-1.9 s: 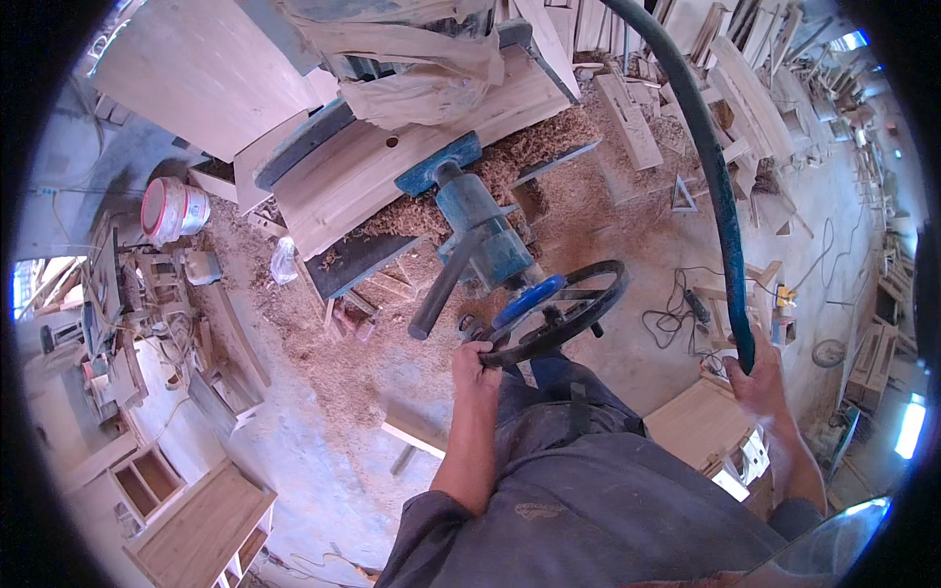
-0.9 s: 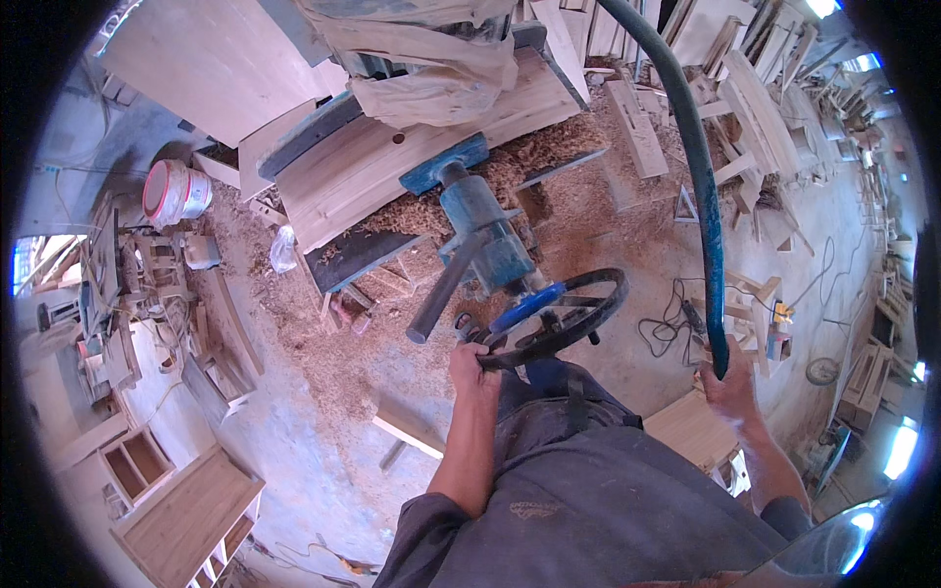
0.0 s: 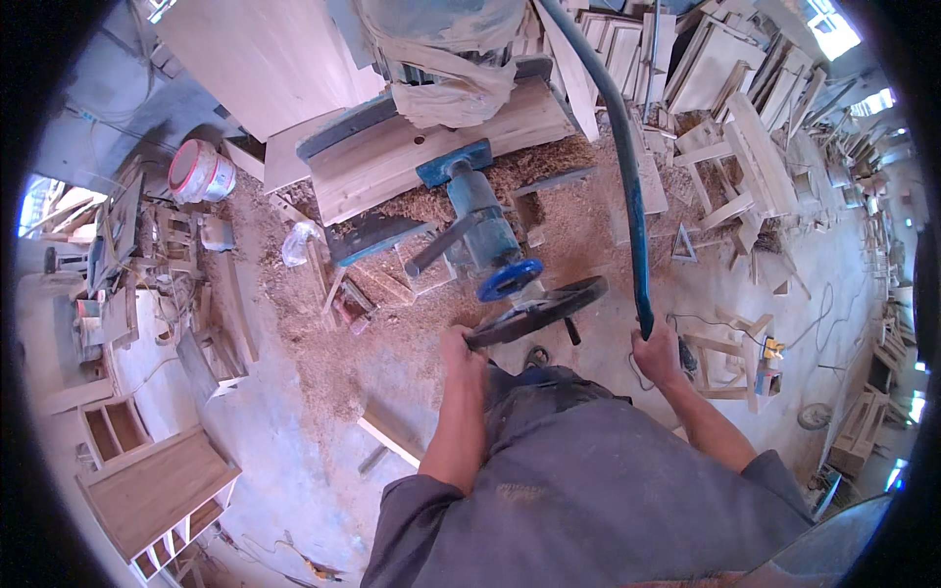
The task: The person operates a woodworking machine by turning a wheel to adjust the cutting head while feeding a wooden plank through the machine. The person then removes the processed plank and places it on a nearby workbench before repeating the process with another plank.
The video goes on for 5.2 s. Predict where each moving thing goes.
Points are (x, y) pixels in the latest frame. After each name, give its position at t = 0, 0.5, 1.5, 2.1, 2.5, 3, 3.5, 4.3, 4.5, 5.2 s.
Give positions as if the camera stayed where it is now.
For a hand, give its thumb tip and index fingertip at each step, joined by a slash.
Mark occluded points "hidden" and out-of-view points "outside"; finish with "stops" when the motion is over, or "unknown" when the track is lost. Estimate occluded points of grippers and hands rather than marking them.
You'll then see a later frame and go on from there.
long curved teal lever: (623, 147) (753, 242) (661, 168) (689, 167) (665, 170) (663, 173) (684, 165) (667, 170) (676, 166) (650, 164)
left hand: (470, 339)/(463, 333) (460, 309)/(455, 307) (460, 337)/(451, 329) (475, 321)/(481, 320) (455, 341)/(453, 340) (455, 339)/(449, 325) (479, 323)/(480, 322) (460, 336)/(457, 326) (474, 327)/(473, 327) (460, 336)/(447, 325)
right hand: (638, 333)/(645, 320) (768, 408)/(765, 352) (675, 380)/(682, 355) (691, 368)/(697, 349) (669, 377)/(676, 358) (663, 372)/(671, 356) (683, 365)/(689, 351) (661, 365)/(669, 347) (670, 361)/(675, 348) (650, 366)/(655, 350)

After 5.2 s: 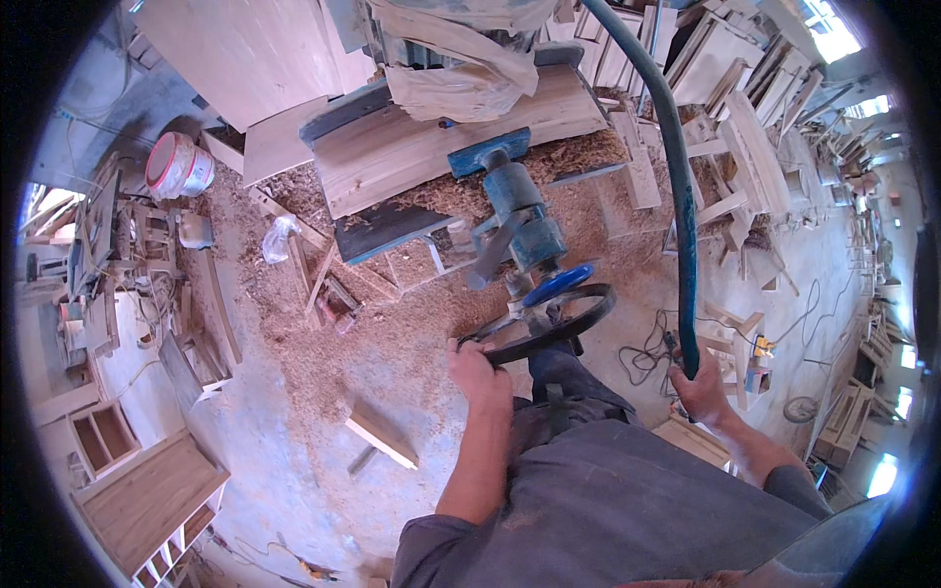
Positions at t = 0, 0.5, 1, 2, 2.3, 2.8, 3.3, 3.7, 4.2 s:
long curved teal lever: (679, 165) (691, 160) (670, 168) (666, 166) (678, 171) (681, 165) (673, 170) (677, 161) (660, 159)
left hand: (476, 344)/(460, 331) (476, 328)/(484, 325) (482, 342)/(467, 332) (486, 347)/(463, 333) (469, 342)/(468, 331) (476, 337)/(473, 326) (472, 346)/(465, 330) (473, 331)/(476, 327) (484, 347)/(460, 336)
right hand: (677, 371)/(681, 354) (688, 360)/(694, 345) (667, 367)/(672, 352) (661, 363)/(665, 344) (665, 357)/(671, 341) (669, 356)/(674, 343) (659, 357)/(664, 340) (664, 349)/(670, 333) (649, 354)/(655, 338)

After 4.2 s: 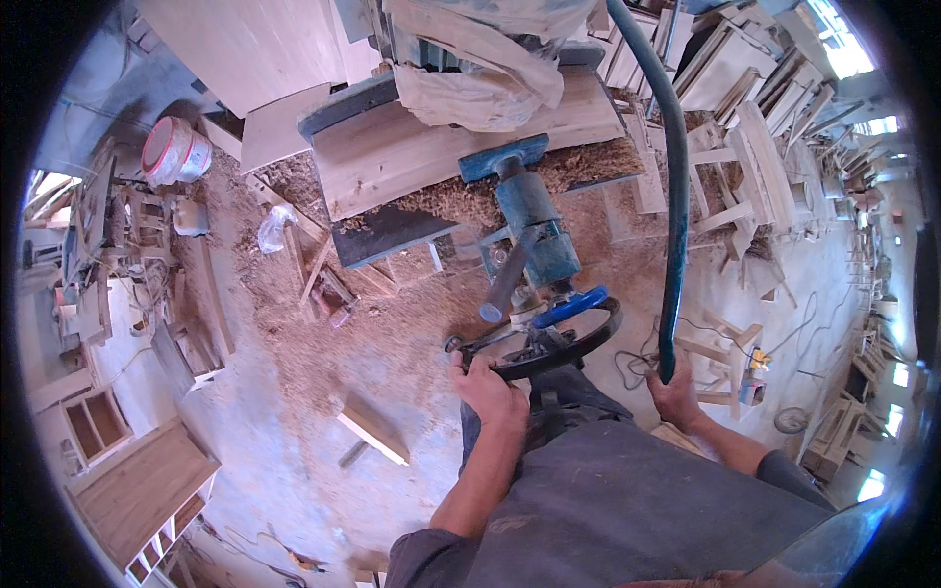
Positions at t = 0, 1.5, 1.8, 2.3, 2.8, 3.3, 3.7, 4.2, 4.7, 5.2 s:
long curved teal lever: (678, 173) (681, 170) (675, 166) (679, 169) (682, 169) (687, 170) (688, 173) (682, 176) (678, 195) (664, 207)
left hand: (485, 359)/(460, 345) (471, 354)/(455, 343) (467, 355)/(452, 342) (469, 354)/(452, 345) (472, 354)/(451, 344) (474, 354)/(451, 345) (487, 357)/(450, 353) (470, 348)/(463, 339) (475, 345)/(477, 331) (469, 351)/(471, 334)

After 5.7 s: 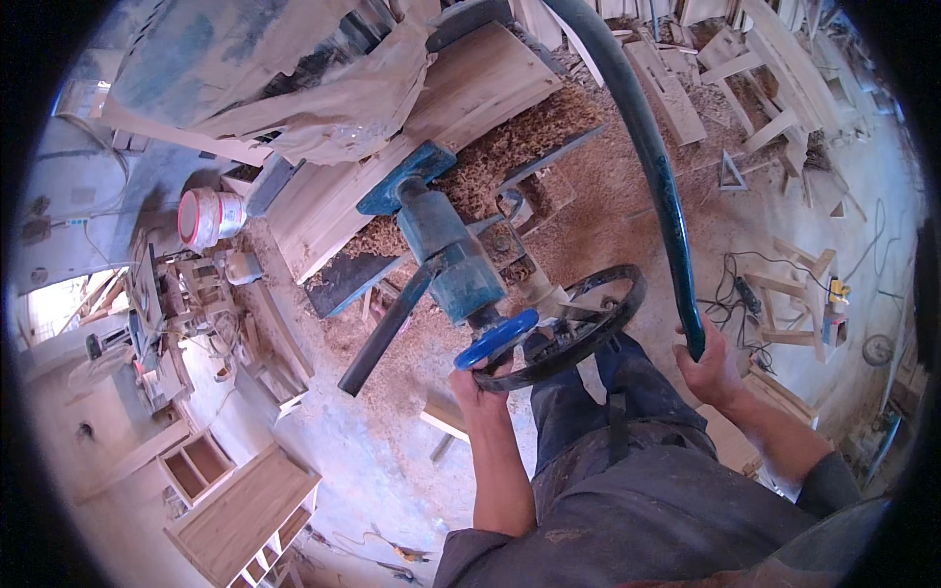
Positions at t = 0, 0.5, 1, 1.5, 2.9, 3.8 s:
long curved teal lever: (653, 159) (653, 163) (645, 178) (625, 174) (651, 126) (652, 120)
left hand: (476, 351)/(478, 346) (467, 345)/(479, 331) (468, 343)/(472, 335) (469, 353)/(462, 353) (483, 365)/(476, 373) (482, 359)/(479, 360)

